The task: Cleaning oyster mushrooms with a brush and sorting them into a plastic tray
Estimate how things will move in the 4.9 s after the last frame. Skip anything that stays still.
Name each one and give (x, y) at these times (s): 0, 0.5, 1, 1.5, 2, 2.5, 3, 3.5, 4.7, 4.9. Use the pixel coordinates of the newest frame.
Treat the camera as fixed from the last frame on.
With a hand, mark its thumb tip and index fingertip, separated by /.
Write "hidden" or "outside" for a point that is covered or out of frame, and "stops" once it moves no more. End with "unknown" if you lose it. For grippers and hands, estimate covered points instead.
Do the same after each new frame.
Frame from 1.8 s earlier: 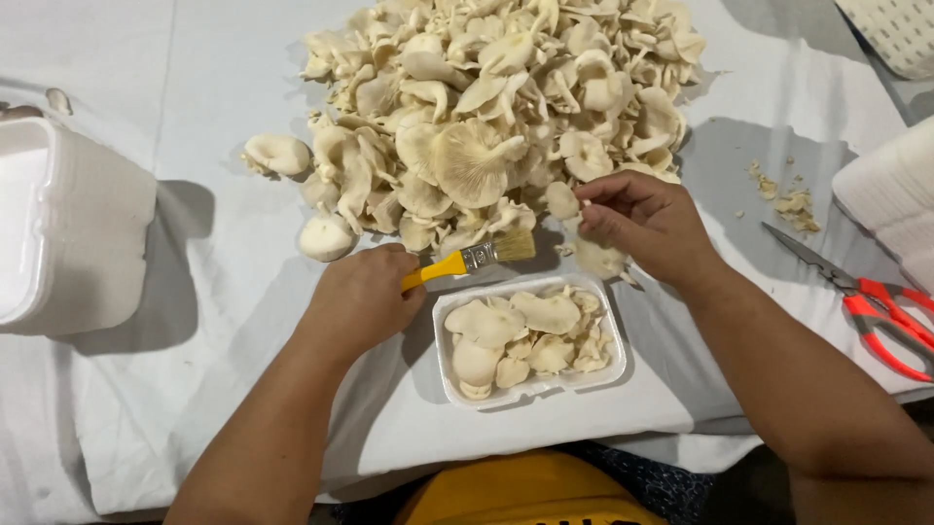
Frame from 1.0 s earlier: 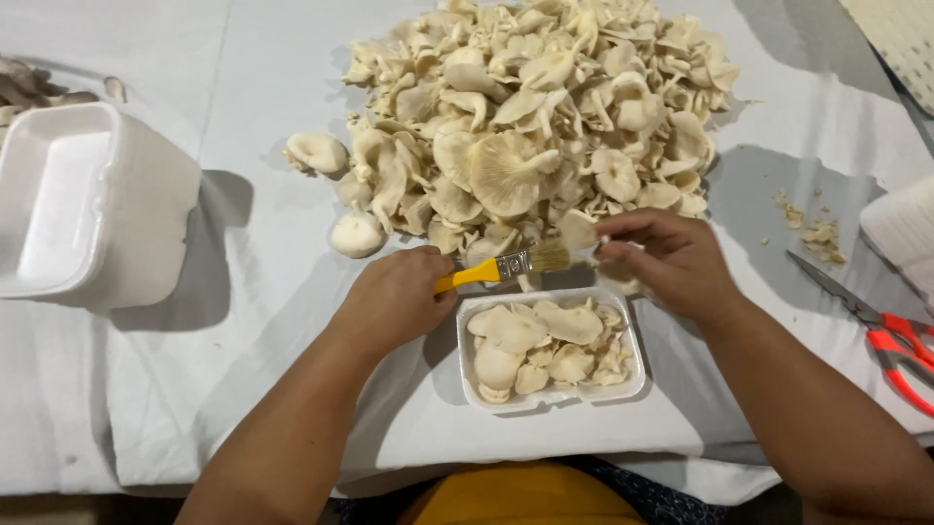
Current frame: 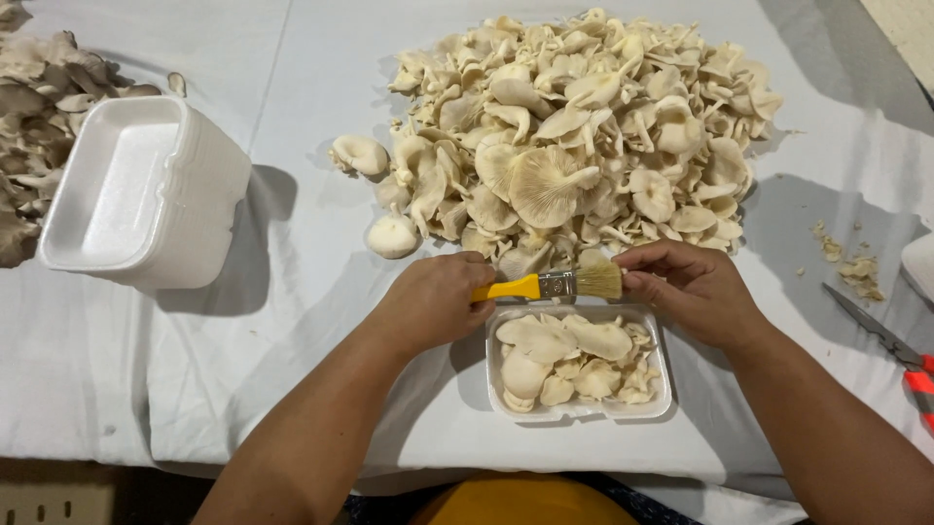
yellow-handled brush: (546, 286) (545, 286) (533, 272) (529, 274) (530, 276) (529, 277) (528, 275) (528, 275) (542, 279) (540, 275)
small flat oyster mushroom: (595, 261) (596, 263) (667, 210) (598, 385) (560, 383) stops
small round oyster mushroom: hidden hidden hidden (644, 253) (644, 253) (644, 253) (644, 253) (644, 253) (599, 265) (604, 266)
left hand: (490, 304)/(493, 282) (489, 303)/(492, 279) (475, 296)/(465, 295) (470, 294)/(465, 292) (473, 296)/(466, 292) (474, 298)/(465, 292) (475, 296)/(462, 293) (475, 296)/(463, 293) (482, 302)/(479, 287) (481, 300)/(481, 285)
right hand: (625, 283)/(617, 262) (630, 280)/(621, 261) (694, 251)/(696, 215) (610, 363)/(605, 362) (576, 372)/(576, 361) (580, 369)/(577, 361) (686, 241)/(686, 247) (676, 251)/(686, 256) (628, 273)/(626, 262) (629, 271)/(627, 262)

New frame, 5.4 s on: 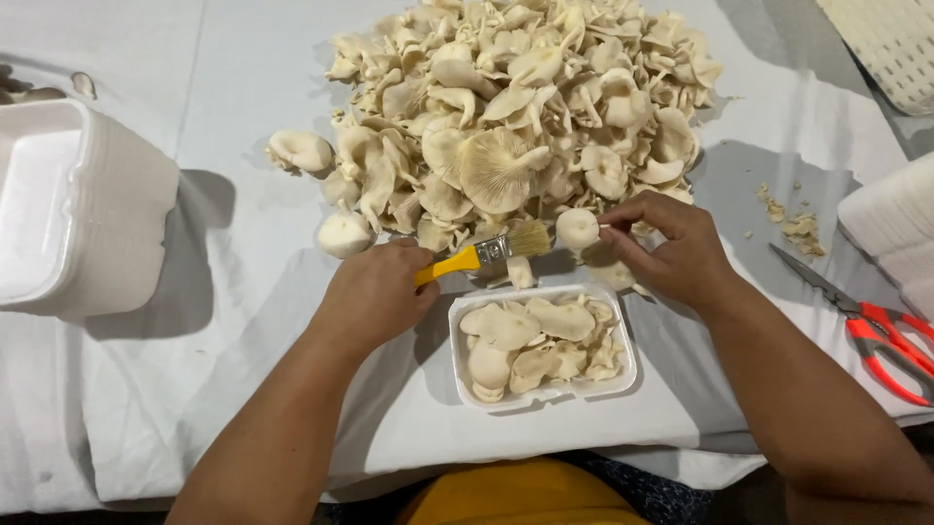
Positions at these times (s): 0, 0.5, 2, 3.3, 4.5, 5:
yellow-handled brush: (485, 252) (496, 261) (476, 250) (487, 249) (500, 264) (484, 244)
small round oyster mushroom: (576, 227) (557, 236) (569, 222) (582, 218) (567, 235) (578, 232)
left hand: (431, 284)/(427, 267) (439, 290)/(438, 272) (417, 283)/(415, 271) (434, 282)/(430, 274) (448, 292)/(442, 281) (430, 279)/(420, 279)
right hand: (603, 231)/(602, 222) (582, 247)/(579, 237) (594, 230)/(593, 223) (604, 229)/(612, 222) (585, 252)/(594, 243) (597, 251)/(607, 237)

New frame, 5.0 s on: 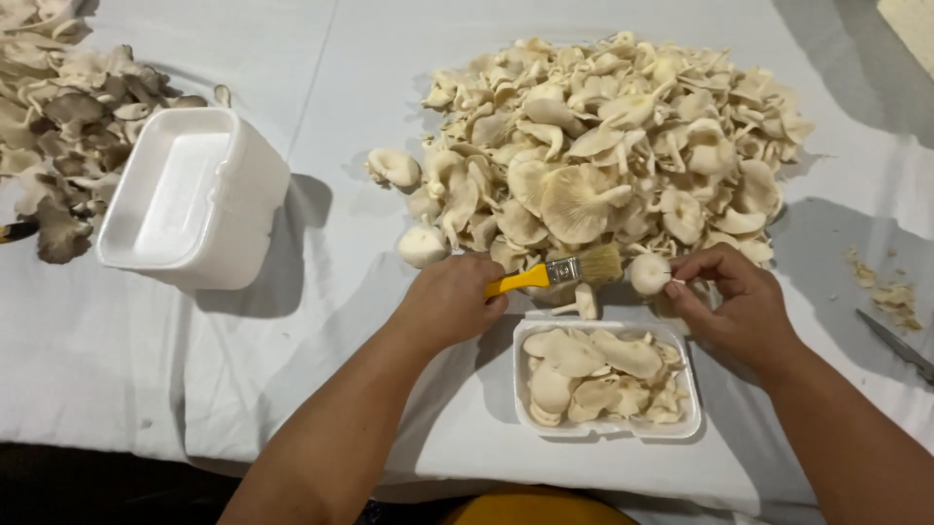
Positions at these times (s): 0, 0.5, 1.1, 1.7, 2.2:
yellow-handled brush: (555, 273) (568, 288) (556, 281) (544, 281) (554, 286)
small round oyster mushroom: (649, 273) (639, 271) (649, 269) (658, 280) (629, 281)
left hand: (499, 299)/(488, 298) (511, 308)/(506, 304) (509, 299)/(503, 294) (504, 302)/(492, 303) (508, 307)/(499, 294)
right hand: (668, 293)/(680, 280) (661, 293)/(663, 288) (670, 281)/(680, 271) (676, 277)/(676, 260) (656, 288)/(651, 274)

